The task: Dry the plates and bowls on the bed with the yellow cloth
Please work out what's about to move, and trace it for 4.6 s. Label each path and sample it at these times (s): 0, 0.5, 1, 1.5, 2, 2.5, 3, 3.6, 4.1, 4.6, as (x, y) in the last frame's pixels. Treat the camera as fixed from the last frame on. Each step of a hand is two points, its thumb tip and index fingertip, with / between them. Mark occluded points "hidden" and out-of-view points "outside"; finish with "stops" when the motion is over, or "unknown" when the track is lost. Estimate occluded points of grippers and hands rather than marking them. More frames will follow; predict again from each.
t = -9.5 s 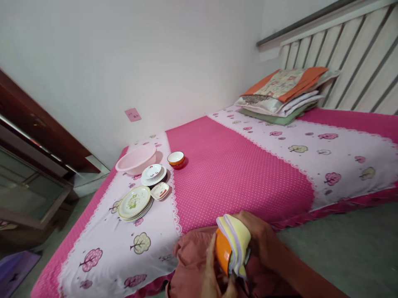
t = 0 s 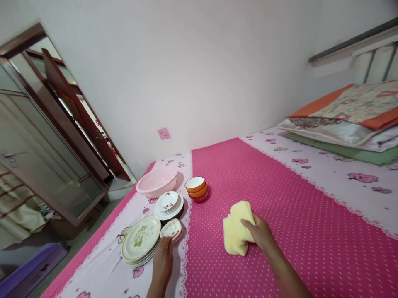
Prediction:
yellow cloth: (238, 228) (237, 226) (232, 224) (223, 228) (257, 209) (210, 232) (210, 232) (214, 235) (214, 237) (223, 232)
small white square dish: (171, 230) (192, 227) (220, 230) (215, 229) (207, 227) (202, 229) (200, 228) (201, 227) (200, 220) (205, 220)
left hand: (172, 239)/(176, 241) (183, 221)/(181, 230) (210, 218)/(211, 228) (209, 219)/(218, 217) (194, 219)/(201, 215) (198, 221)/(206, 216) (197, 219)/(206, 214) (196, 219)/(208, 217) (197, 219)/(203, 212) (206, 219)/(208, 209)
right hand: (242, 219)/(240, 216) (239, 216)/(239, 213) (227, 229)/(224, 221) (215, 240)/(217, 230) (245, 211)/(254, 208) (210, 224)/(210, 215) (209, 257)/(204, 226) (216, 245)/(208, 233) (209, 245)/(207, 222) (214, 235)/(215, 224)

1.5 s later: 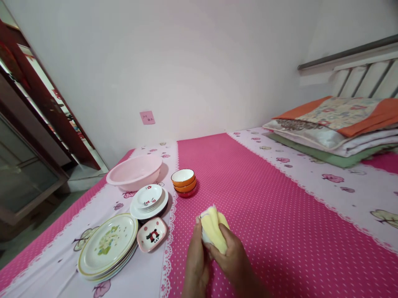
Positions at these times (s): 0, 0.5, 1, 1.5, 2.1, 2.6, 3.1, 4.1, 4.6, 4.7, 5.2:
yellow cloth: (215, 228) (264, 209) (203, 236) (202, 235) (208, 241) (209, 243) (220, 236) (228, 234) (226, 232) (227, 233) (223, 232)
small white square dish: (206, 231) (198, 229) (192, 232) (190, 231) (193, 231) (192, 222) (198, 221) (206, 221) (205, 219) stops
left hand: (199, 219)/(209, 216) (182, 219)/(190, 214) (187, 221)/(197, 216) (185, 218)/(197, 213) (186, 220)/(200, 216) (187, 221)/(193, 211) (200, 221)/(199, 207) (210, 227)/(202, 205) (204, 222)/(205, 208) (206, 224)/(203, 207) (202, 222)/(203, 210)
right hand: (207, 243)/(208, 231) (251, 212)/(257, 208) (205, 227)/(203, 215) (200, 266)/(196, 229) (211, 253)/(201, 238) (203, 254)/(201, 225) (209, 240)/(209, 226) (211, 238)/(212, 224) (213, 237)/(214, 226) (212, 236)/(215, 227) (211, 240)/(212, 226)

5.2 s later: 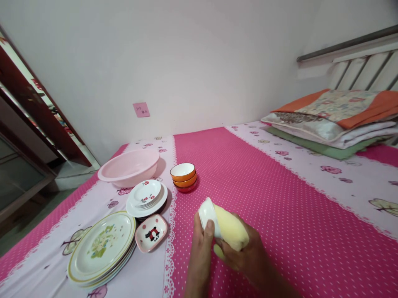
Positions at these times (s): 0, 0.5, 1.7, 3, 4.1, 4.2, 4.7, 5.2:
yellow cloth: (231, 228) (229, 231) (226, 234) (218, 233) (212, 234) (213, 235) (226, 228) (250, 227)
small white square dish: (208, 217) (208, 216) (210, 220) hidden (193, 214) (193, 212) (211, 211) (222, 224)
left hand: (207, 219)/(206, 205) (206, 218)/(208, 203) (203, 214)/(216, 212) (220, 226)/(214, 211) (188, 217)/(199, 207) (193, 217)/(205, 210) (214, 221)/(222, 217) (208, 222)/(218, 220)
right hand: (218, 238)/(218, 223) (219, 238)/(217, 224) (216, 246)/(216, 225) (216, 256)/(216, 222) (212, 255)/(205, 231) (209, 258)/(201, 235) (222, 244)/(217, 217) (243, 205)/(235, 211)

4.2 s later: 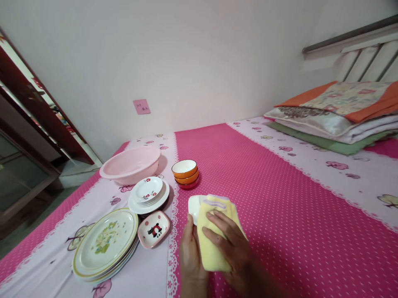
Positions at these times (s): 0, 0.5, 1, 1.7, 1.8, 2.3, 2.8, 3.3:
yellow cloth: (216, 232) (230, 225) (254, 224) (235, 237) (223, 247) (239, 239) (231, 231) hidden
small white square dish: (195, 209) (214, 207) (226, 220) (214, 213) (208, 215) (207, 223) (212, 220) (212, 222)
left hand: (195, 213)/(208, 207) (217, 218)/(225, 214) (211, 218)/(221, 217) (205, 209)/(219, 206) (199, 208)/(217, 210) (194, 209)/(209, 205) (215, 215)/(209, 201) (199, 210)/(213, 204)
right hand: (212, 254)/(203, 232) (225, 240)/(220, 214) (246, 202)/(238, 208) (227, 248)/(224, 228) (221, 255)/(212, 235) (242, 237)/(234, 215) (224, 234)/(218, 216) unknown

